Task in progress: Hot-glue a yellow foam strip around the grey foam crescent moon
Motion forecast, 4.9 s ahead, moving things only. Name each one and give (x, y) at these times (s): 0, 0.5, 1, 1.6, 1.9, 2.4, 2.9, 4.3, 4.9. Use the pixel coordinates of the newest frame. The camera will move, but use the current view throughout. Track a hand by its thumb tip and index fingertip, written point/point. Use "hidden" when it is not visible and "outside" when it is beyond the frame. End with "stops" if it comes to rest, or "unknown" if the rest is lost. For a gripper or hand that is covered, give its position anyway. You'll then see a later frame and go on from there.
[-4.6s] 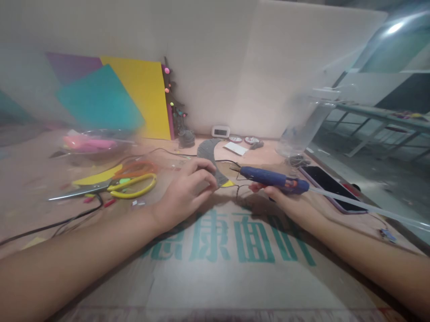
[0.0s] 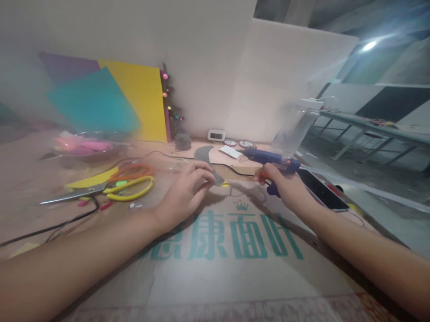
blue hot glue gun: (271, 159) (252, 145) (249, 148) stops
grey foam crescent moon with yellow strip: (202, 157) (204, 158) (204, 160) (200, 157) (200, 156) (201, 158) (206, 162) (214, 175) (220, 183)
left hand: (207, 181)/(213, 184) (208, 183)/(213, 185) (209, 185)/(215, 185) (205, 180)/(210, 180) (205, 179)/(210, 180) (206, 181)/(211, 181) (210, 186)/(214, 186) (215, 184)/(213, 173) (219, 188)/(214, 175)
right hand: (266, 164)/(259, 181) (250, 149)/(252, 153) (252, 160)/(259, 157) (234, 184)/(232, 180) (248, 175)/(251, 183) (233, 185)/(229, 169) (232, 183)/(231, 190) (228, 191)/(230, 199) (227, 198)/(227, 204)

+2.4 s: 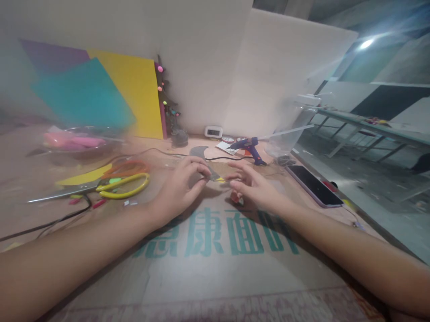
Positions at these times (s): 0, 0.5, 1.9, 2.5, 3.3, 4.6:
grey foam crescent moon with yellow strip: (198, 154) (203, 158) (211, 172) (217, 179) (215, 177) (213, 173)
left hand: (203, 178)/(208, 177) (207, 183)/(211, 183) (212, 180)/(210, 170) (216, 185)/(212, 172) (213, 181)/(212, 172) (214, 193)/(215, 191)
right hand: (230, 182)/(227, 166) (229, 180)/(228, 187) (226, 188)/(228, 195) (224, 195)/(224, 200) (226, 198)/(226, 206) (228, 194)/(224, 198)

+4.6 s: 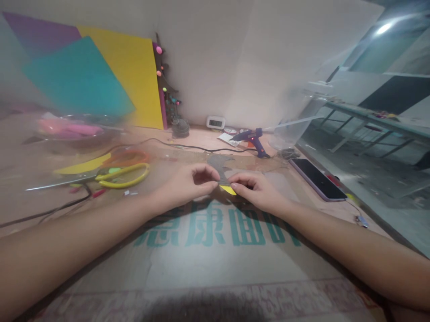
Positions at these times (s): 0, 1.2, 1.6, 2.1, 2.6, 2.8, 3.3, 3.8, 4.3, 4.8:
left hand: (216, 185)/(217, 182) (213, 183)/(213, 180) (213, 184)/(214, 180) (213, 184)/(215, 181) (216, 187)/(216, 185) (215, 187)/(216, 186) (219, 189)/(218, 185) (218, 183)/(217, 182) (215, 174)/(214, 183) (211, 169)/(213, 177)
right hand: (230, 186)/(226, 190) (230, 182)/(224, 183) (233, 175)/(227, 177) (237, 173)/(230, 162) (227, 182)/(225, 184) (225, 186)/(226, 187) (225, 188)/(230, 192) (226, 188)/(226, 191) (231, 180)/(238, 199) (226, 183)/(230, 189)

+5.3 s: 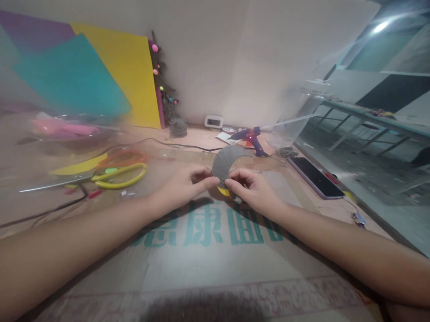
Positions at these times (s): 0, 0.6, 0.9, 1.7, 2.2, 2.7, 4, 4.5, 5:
grey foam crescent moon with yellow strip: (221, 163) (216, 159) (216, 159) (212, 157) (212, 155) (219, 158) (223, 167) (215, 161) (216, 160)
left hand: (219, 180)/(212, 187) (213, 168)/(207, 177) (216, 170)/(206, 178) (212, 165)/(204, 176) (211, 164)/(203, 175) (216, 173)/(208, 183) (218, 186)/(208, 192) (215, 173)/(207, 184) (215, 173)/(207, 184)
right hand: (225, 182)/(229, 188) (223, 185)/(222, 186) (222, 188)/(224, 192) (234, 170)/(231, 178) (231, 175)/(230, 180) (223, 184)/(225, 188) (223, 186)/(231, 193) (224, 182)/(226, 187) (222, 187)/(226, 191)

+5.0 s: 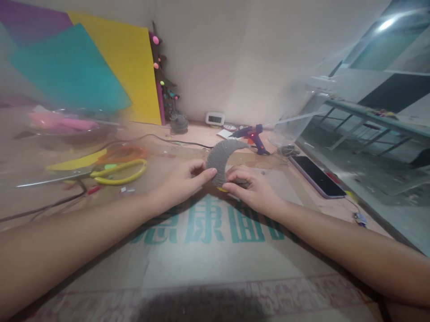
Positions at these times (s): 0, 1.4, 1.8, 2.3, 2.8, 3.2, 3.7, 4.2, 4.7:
grey foam crescent moon with yellow strip: (218, 157) (215, 158) (215, 158) (216, 159) (216, 160) (216, 158) (222, 156) (234, 199) (189, 162)
left hand: (217, 171)/(208, 182) (216, 168)/(208, 179) (216, 167)/(208, 178) (216, 169)/(208, 179) (216, 169)/(206, 180) (215, 169)/(208, 179) (217, 173)/(214, 171) (223, 192)/(226, 172) (218, 167)/(225, 177)
right hand: (223, 184)/(227, 189) (230, 175)/(235, 180) unknown

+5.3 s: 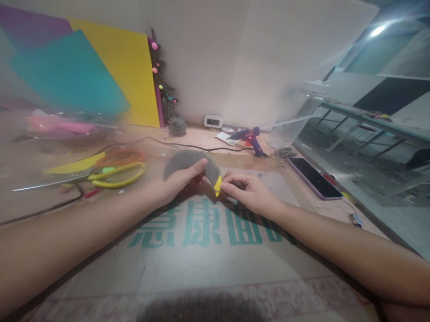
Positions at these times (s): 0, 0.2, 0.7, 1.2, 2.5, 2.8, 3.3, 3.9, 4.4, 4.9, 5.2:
grey foam crescent moon with yellow strip: (192, 159) (205, 153) (211, 159) (210, 162) (207, 163) (205, 161) (207, 165) (208, 173) (212, 167) (206, 155) (213, 163)
left hand: (208, 160)/(204, 180) (211, 166)/(205, 178) (215, 171)/(204, 184) (216, 177)/(203, 188) (216, 178)/(205, 193) (215, 175)/(205, 192) (218, 181)/(207, 197) (219, 189)/(209, 205) (220, 182)/(210, 196) (211, 167)/(201, 178) (216, 174)/(204, 186)
right hand: (220, 185)/(221, 194) (220, 185)/(221, 193) (222, 188)/(225, 179) (222, 192)/(219, 182) (220, 187)/(223, 195) (220, 182)/(225, 195) (222, 181)/(225, 188) (224, 179)/(229, 192) (225, 175)/(228, 186) (220, 186)/(220, 185) (222, 181)/(219, 189)

